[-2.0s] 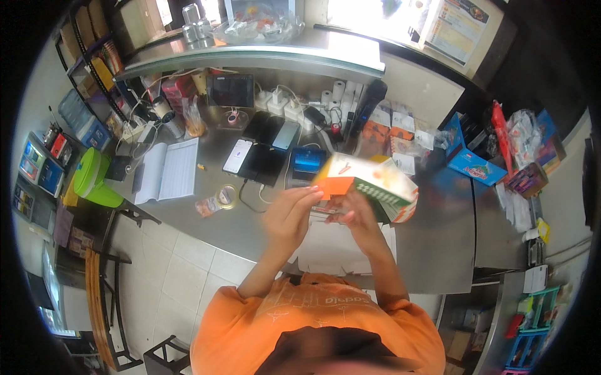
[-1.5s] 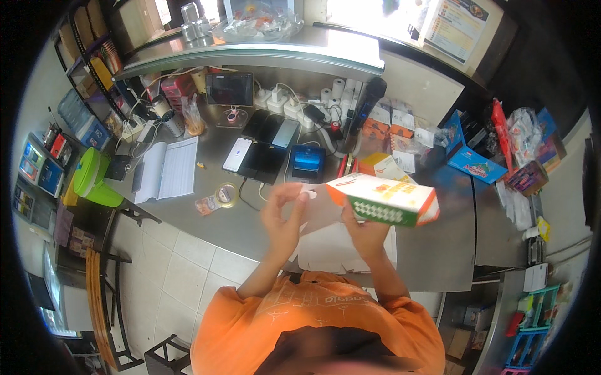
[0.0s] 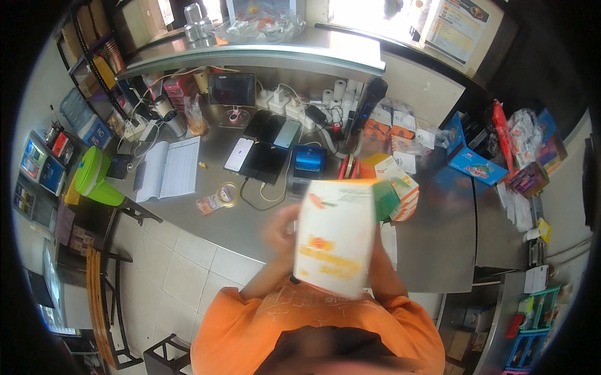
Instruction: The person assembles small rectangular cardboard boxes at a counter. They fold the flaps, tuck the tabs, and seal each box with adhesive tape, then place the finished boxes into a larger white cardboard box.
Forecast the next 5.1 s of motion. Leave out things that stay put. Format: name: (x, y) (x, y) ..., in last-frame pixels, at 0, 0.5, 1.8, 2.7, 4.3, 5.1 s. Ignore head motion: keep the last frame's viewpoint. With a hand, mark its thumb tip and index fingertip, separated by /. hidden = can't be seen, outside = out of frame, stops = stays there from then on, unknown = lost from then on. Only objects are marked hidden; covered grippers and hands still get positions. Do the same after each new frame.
printed "joy in every bite" box: (338, 234) (352, 172) (362, 201) (331, 223) (337, 199) (356, 193)
left hand: (310, 227)/(283, 202) (309, 206)/(306, 183) (333, 210)/(330, 200) (312, 202)/(310, 200) (312, 213)/(320, 205) (341, 180)/(343, 175)
right hand: (333, 215)/(336, 199) (378, 184)/(375, 175) (336, 209)/(337, 198) (345, 208)/(342, 203) (354, 221)/(353, 203) (377, 203)/(381, 184)

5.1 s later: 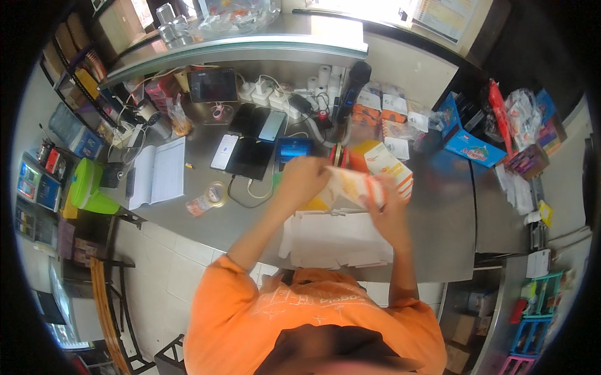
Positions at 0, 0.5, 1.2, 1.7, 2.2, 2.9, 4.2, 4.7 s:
printed "joy in every bite" box: (343, 187) (393, 157) (392, 171) (388, 169) (393, 160) (398, 177) (396, 181) (382, 181)
stack of nested printed boxes: (388, 169) (388, 169) (385, 182) (382, 180) (385, 174) (394, 186) (392, 192) (377, 189)
left hand: (326, 174)/(329, 168) (390, 133)/(396, 122) (383, 160)/(384, 145) (380, 157)/(384, 142) (384, 150)/(374, 138) (390, 175)/(380, 151) (388, 186)/(386, 159) (375, 187)/(384, 163)
right hand: (366, 198)/(369, 177) (408, 168)/(417, 157) (403, 188)/(414, 182) (399, 186)/(407, 183) (430, 185)/(419, 176) (420, 187)/(423, 185) (416, 189)/(418, 188) (391, 212)/(396, 196)

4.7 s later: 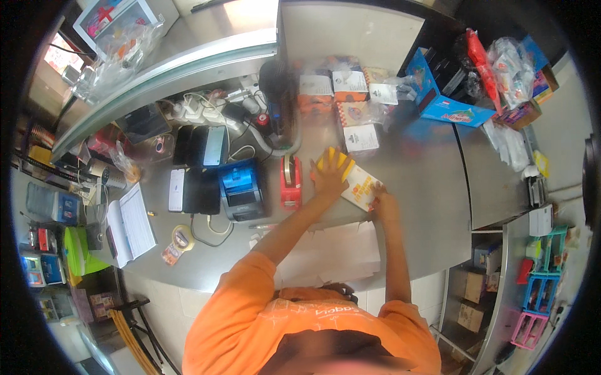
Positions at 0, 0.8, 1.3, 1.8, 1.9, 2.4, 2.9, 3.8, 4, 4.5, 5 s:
printed "joy in every bite" box: (351, 178) (329, 163) (329, 163) (321, 173) stops
stack of nested printed boxes: (347, 188) (324, 173) (324, 172) (315, 186) stops
purple patterned box with receipt: (358, 128) (356, 124) (368, 137) (372, 153) stops
printed "joy in every bite" box: (327, 253) (327, 253) (327, 253) (327, 253) (310, 258) (310, 263) (301, 289) (286, 301) (319, 302) (266, 298) (273, 282)
left hand: (346, 183)/(350, 155) (337, 205)/(341, 192) (339, 203)/(344, 188) (292, 227)/(298, 219) (271, 236)/(275, 229) (275, 252)/(272, 240) (280, 266)/(259, 248) (271, 272)/(229, 245) (269, 285)/(246, 243) (245, 275)/(224, 279) (257, 274)/(251, 274)
right hand: (370, 205)/(372, 186) (346, 147)/(378, 122) (361, 157)/(389, 130) (344, 193)/(358, 177) (310, 222)/(314, 208) (293, 238)/(294, 236) (284, 255)/(283, 251) (280, 273)/(275, 273) (280, 272)/(276, 278) (284, 264)/(273, 261) (282, 267)/(286, 258)

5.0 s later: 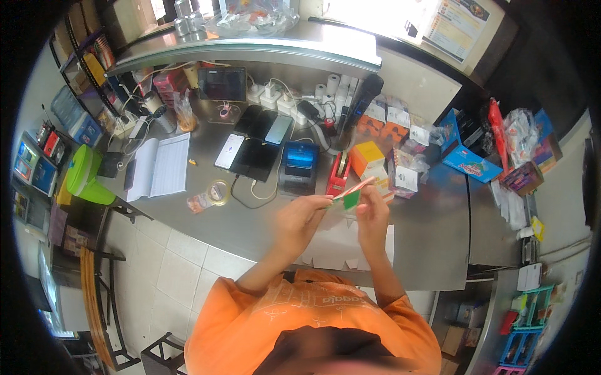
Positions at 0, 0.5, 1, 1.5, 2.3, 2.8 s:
printed "joy in every bite" box: (352, 199) (360, 194) (361, 205) (368, 200) (287, 201) (278, 180)
left hand: (324, 206)/(323, 202) (334, 212)/(335, 196) (335, 213)/(327, 206) (341, 220)/(332, 193) (220, 173)/(238, 181) (311, 201)/(302, 187)
right hand: (355, 196)/(357, 194) (349, 206)/(352, 202) (340, 211)/(341, 209) (341, 212)/(346, 200) (332, 211)/(342, 197) (344, 202)/(342, 194)

